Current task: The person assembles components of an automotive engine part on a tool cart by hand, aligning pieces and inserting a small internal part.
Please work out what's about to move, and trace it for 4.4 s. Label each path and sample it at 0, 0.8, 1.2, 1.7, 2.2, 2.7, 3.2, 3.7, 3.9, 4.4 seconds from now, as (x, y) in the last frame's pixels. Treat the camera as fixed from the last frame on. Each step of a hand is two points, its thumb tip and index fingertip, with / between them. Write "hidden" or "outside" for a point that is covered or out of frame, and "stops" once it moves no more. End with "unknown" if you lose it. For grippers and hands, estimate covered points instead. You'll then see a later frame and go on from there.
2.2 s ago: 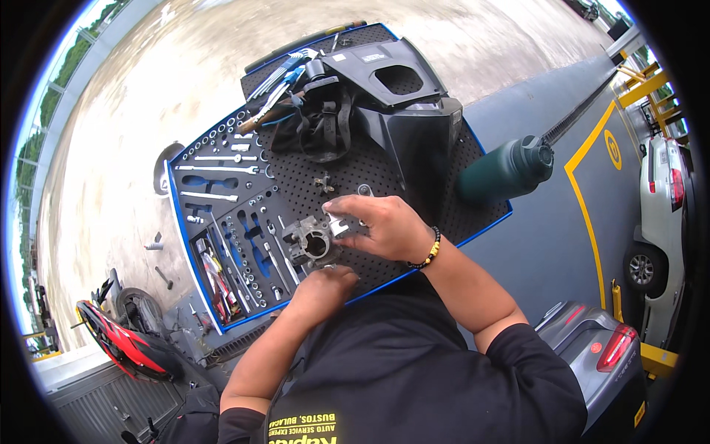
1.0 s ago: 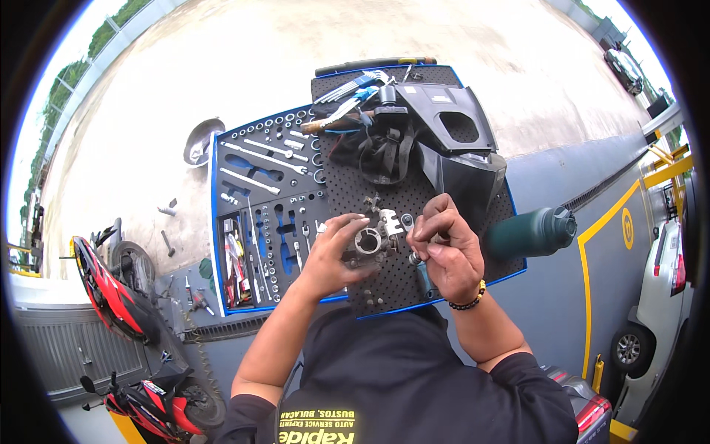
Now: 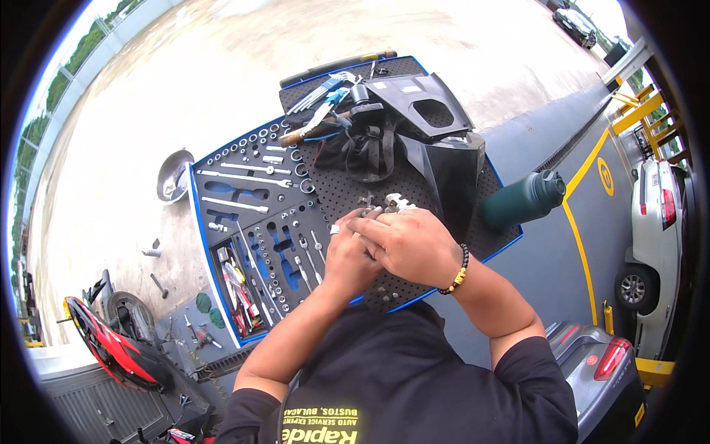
metal throttle body: (390, 206) (397, 213) (400, 216) (402, 219) (399, 216) (404, 220) (404, 221) (405, 221) (405, 219) hidden
left hand: (386, 246)/(377, 213) (376, 271)/(374, 238) (369, 270)/(373, 252) (369, 272)/(373, 251) (371, 269)/(374, 239) (373, 269)/(382, 229) (368, 274)/(381, 237) (371, 271)/(384, 233) stops
right hand: (379, 235)/(375, 216) (368, 264)/(353, 251) (373, 264)/(359, 243) (368, 270)/(357, 259) (369, 261)/(364, 246) (366, 271)/(361, 257) (364, 277)/(367, 261) (367, 277)/(365, 263) (376, 275)/(376, 263) (371, 273)/(372, 260)

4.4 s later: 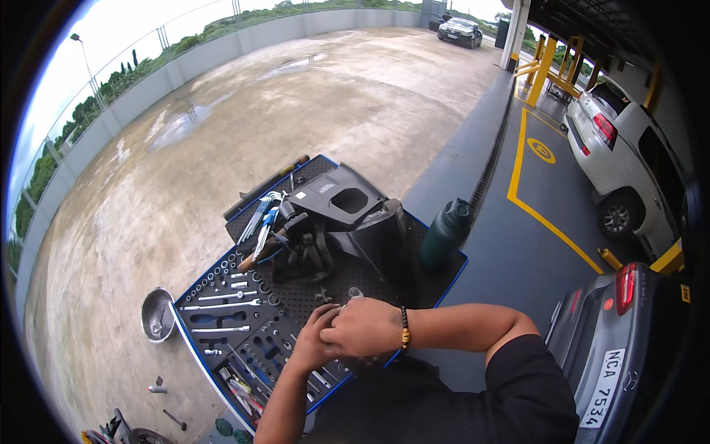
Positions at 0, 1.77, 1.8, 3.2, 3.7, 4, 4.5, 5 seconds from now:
metal throttle body: hidden (341, 313) (343, 309) (350, 307) (354, 307) (356, 306) (351, 306) (348, 305)
left hand: (349, 346)/(344, 312) (350, 337)/(335, 295) stops
right hand: (342, 348)/(338, 338) (349, 331)/(344, 321) (348, 331)/(343, 321) (352, 331)/(347, 323) (355, 339)/(360, 330) (357, 333)/(360, 329) stops

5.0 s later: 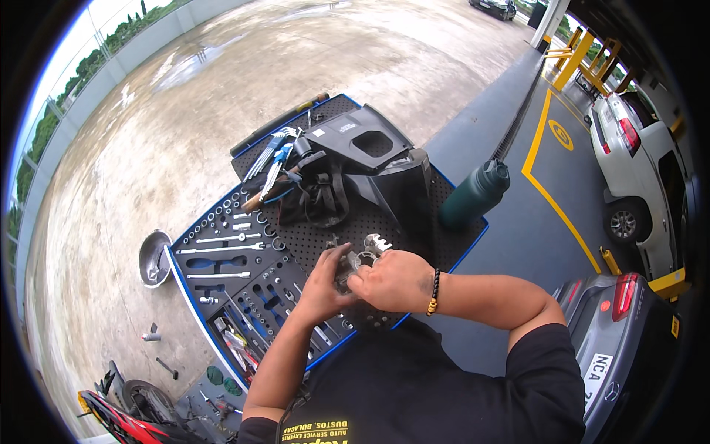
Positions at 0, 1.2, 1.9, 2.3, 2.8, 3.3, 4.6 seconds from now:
metal throttle body: (363, 258) (352, 259) (338, 261) (346, 292) (342, 268) (351, 266) (333, 273)
left hand: (359, 294)/(348, 243) (360, 293)/(333, 258) (363, 290)/(326, 262) (374, 294)/(343, 266) (361, 294)/(317, 262) (361, 293)/(325, 255) (350, 296)/(311, 261)
right hand: (368, 290)/(372, 286) (360, 307)/(359, 298) (362, 301)/(357, 295) (342, 294)/(327, 291) (398, 307)/(399, 299) (388, 317)/(387, 309) (388, 287)/(372, 272)

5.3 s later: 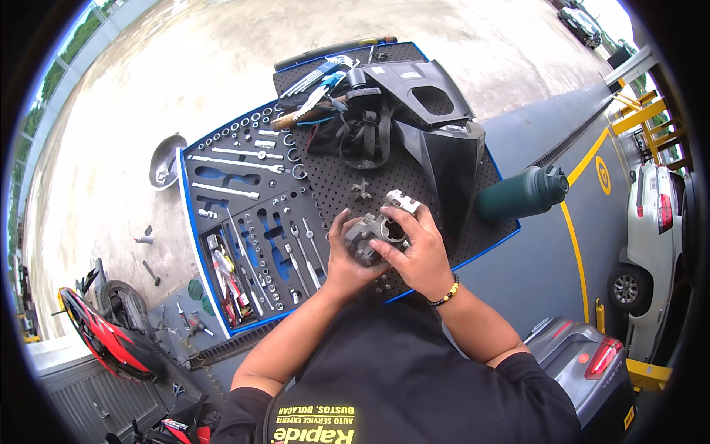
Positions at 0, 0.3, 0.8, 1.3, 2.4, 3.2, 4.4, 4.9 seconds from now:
metal throttle body: (382, 231) (390, 227) (414, 221) (438, 222) (422, 224) (391, 221) (368, 224) (368, 224)
metal intake manifold pipe: hidden (374, 254) (378, 251) (371, 261) (362, 271) (336, 276) (376, 301) (384, 310)
left hand: (391, 263)/(346, 211) (387, 258)/(379, 228) (381, 261)/(377, 232) (378, 274)/(374, 241) (369, 278)/(363, 248) (351, 288)/(338, 262) (379, 306)/(380, 270) (383, 313)/(386, 281)
right hand: (375, 244)/(388, 208) (383, 239)/(396, 206) (418, 238)/(433, 198) (474, 210)/(441, 197) (450, 209)/(407, 211) (406, 219)/(402, 218) (398, 292)/(379, 245) (382, 292)/(374, 258)

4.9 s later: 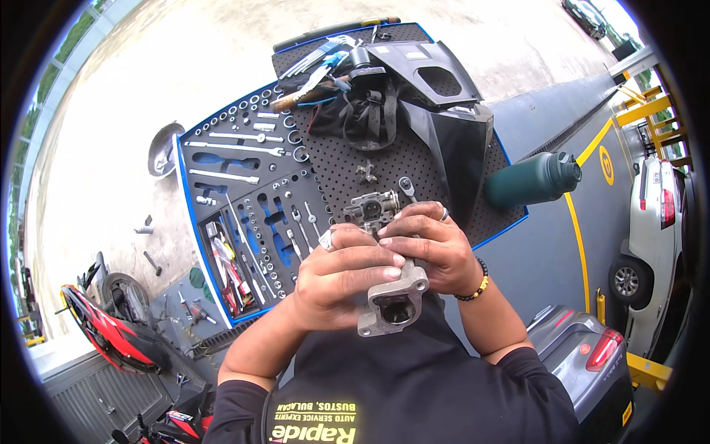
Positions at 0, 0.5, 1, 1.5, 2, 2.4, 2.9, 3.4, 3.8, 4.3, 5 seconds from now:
metal throttle body: (372, 210) (372, 210) (372, 210) (372, 210) (372, 210) (372, 210) (372, 210) (372, 210) (372, 210) (386, 239) (406, 265)
metal intake manifold pipe: (394, 300) (377, 291) (364, 230) (406, 233) (399, 239) (382, 252) (383, 248) stops
left hand: (393, 302)/(397, 269) (384, 309)/(369, 260) (341, 218)/(370, 205) (377, 240)/(373, 200) (361, 257)/(357, 203) (350, 280)/(359, 255) (354, 278)/(352, 250) (360, 277)/(346, 242) (351, 242)/(337, 199) (349, 271)/(347, 213) (358, 304)/(360, 235)
right hand: (391, 279)/(383, 244) (384, 300)/(393, 238) (365, 265)/(399, 216) (392, 272)/(433, 243) (414, 268)/(424, 216) (401, 270)/(399, 233) (409, 263)/(409, 229) (404, 262)/(406, 228) (397, 226)/(406, 189) (406, 261)/(420, 193) (422, 300)/(459, 223)

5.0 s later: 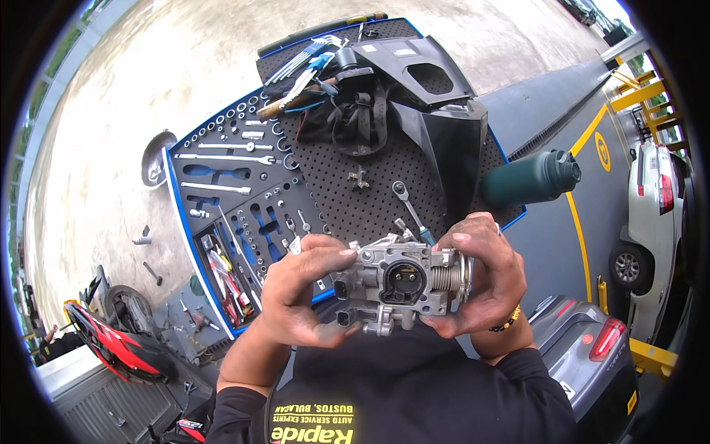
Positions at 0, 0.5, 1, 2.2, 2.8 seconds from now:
metal throttle body: (399, 284) (400, 282) (361, 212) stops
left hand: (354, 320)/(352, 254) (355, 323)/(349, 254) (338, 234)/(339, 194) (306, 233)/(304, 212) (326, 246)/(319, 239)
right hand: (417, 315)/(453, 241) (419, 314)/(450, 228) (384, 234)/(383, 195) (427, 290)/(425, 289) (448, 292)/(447, 285)

